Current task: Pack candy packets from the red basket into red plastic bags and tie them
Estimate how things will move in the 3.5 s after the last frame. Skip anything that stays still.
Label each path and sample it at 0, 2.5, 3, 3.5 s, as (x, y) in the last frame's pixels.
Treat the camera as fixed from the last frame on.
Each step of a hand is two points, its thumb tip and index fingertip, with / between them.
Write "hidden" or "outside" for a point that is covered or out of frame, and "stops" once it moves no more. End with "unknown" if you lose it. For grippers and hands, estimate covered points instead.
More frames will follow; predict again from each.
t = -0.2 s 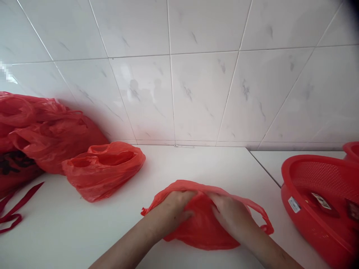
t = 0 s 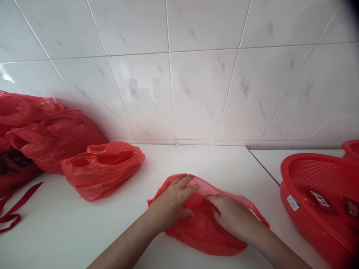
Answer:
thin red plastic bag: (205, 218) (207, 204) stops
handful of red and white candy packets: (333, 203) (325, 195) (326, 205) (327, 216)
left hand: (187, 212)/(199, 189) (170, 178)/(170, 172) (170, 179)/(170, 172) (170, 182)/(171, 174)
right hand: (219, 211)/(209, 213) (357, 203)/(334, 199) unknown

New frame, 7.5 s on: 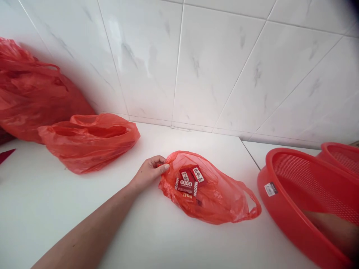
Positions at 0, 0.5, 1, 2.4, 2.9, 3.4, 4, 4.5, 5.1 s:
thin red plastic bag: (205, 189) (205, 189) (205, 190) (191, 177) (206, 153) (191, 166) (189, 162) (189, 157) (188, 159)
handful of red and white candy packets: (189, 182) (189, 182) (189, 182) (184, 171) (184, 168) (183, 165) hidden hidden hidden
left hand: (170, 166)/(168, 168) (170, 166)/(168, 168) (170, 167)/(168, 168) (161, 156)/(158, 163) (166, 95)/(161, 112) (151, 173)/(152, 144) (169, 163)/(169, 154) (167, 161)/(169, 155) (168, 160)/(170, 153)

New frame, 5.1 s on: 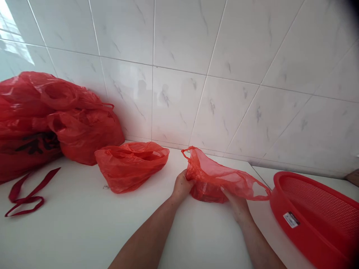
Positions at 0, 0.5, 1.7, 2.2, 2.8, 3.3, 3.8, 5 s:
thin red plastic bag: (213, 181) (212, 185) (230, 198) (222, 198) (226, 208) (227, 207) (228, 213) (231, 208)
left hand: (194, 181)/(196, 175) (199, 179)/(197, 180) (225, 185)/(223, 180) (201, 174)/(201, 174) (228, 195)/(220, 185) (224, 184)/(226, 182) (219, 186)/(218, 176) (220, 197)/(231, 197)
right hand: (222, 186)/(226, 178) (225, 188)/(222, 181) (237, 184)/(234, 183) (239, 185)/(235, 189) (223, 197)/(221, 193) (224, 192)/(220, 187) (231, 194)/(233, 199) (238, 185)/(231, 183)

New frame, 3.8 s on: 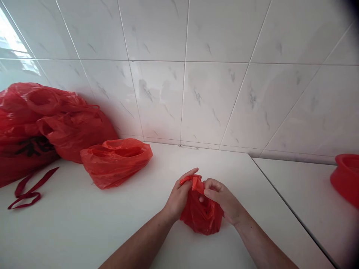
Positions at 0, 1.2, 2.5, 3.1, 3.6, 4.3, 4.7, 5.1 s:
thin red plastic bag: (201, 209) (206, 204) (199, 192) (201, 196) (199, 197) (200, 200) stops
left hand: (194, 181)/(197, 171) (196, 193)/(207, 192) (202, 203)/(199, 184) (189, 182)/(189, 168) (177, 175)/(173, 185) (180, 173)/(181, 178) stops
right hand: (205, 189)/(209, 195) (216, 179)/(211, 178) (197, 196)/(200, 188) (210, 187)/(207, 173) (223, 179)/(218, 175) (223, 195)/(219, 189) (213, 197)/(208, 193) (215, 197)/(209, 193)

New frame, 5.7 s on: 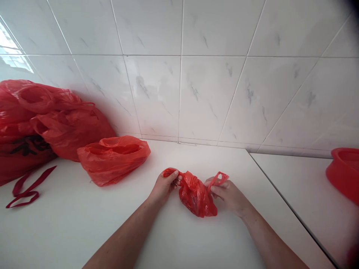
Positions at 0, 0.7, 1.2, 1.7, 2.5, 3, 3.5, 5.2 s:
thin red plastic bag: (197, 196) (198, 198) (199, 200) (203, 202) (201, 204) (203, 199) (203, 193) hidden
left hand: (178, 171)/(179, 175) (184, 175)/(183, 179) (194, 194)/(205, 196) (200, 192)/(202, 188) (194, 189)/(201, 190) (197, 191)/(201, 193) (203, 204)/(210, 215) unknown
right hand: (211, 186)/(206, 186) (204, 185)/(193, 183) (200, 194)/(196, 188) (202, 183)/(203, 188) (201, 191)/(203, 190) (205, 188)/(201, 188) (207, 183)/(207, 180) (215, 181)/(214, 180)

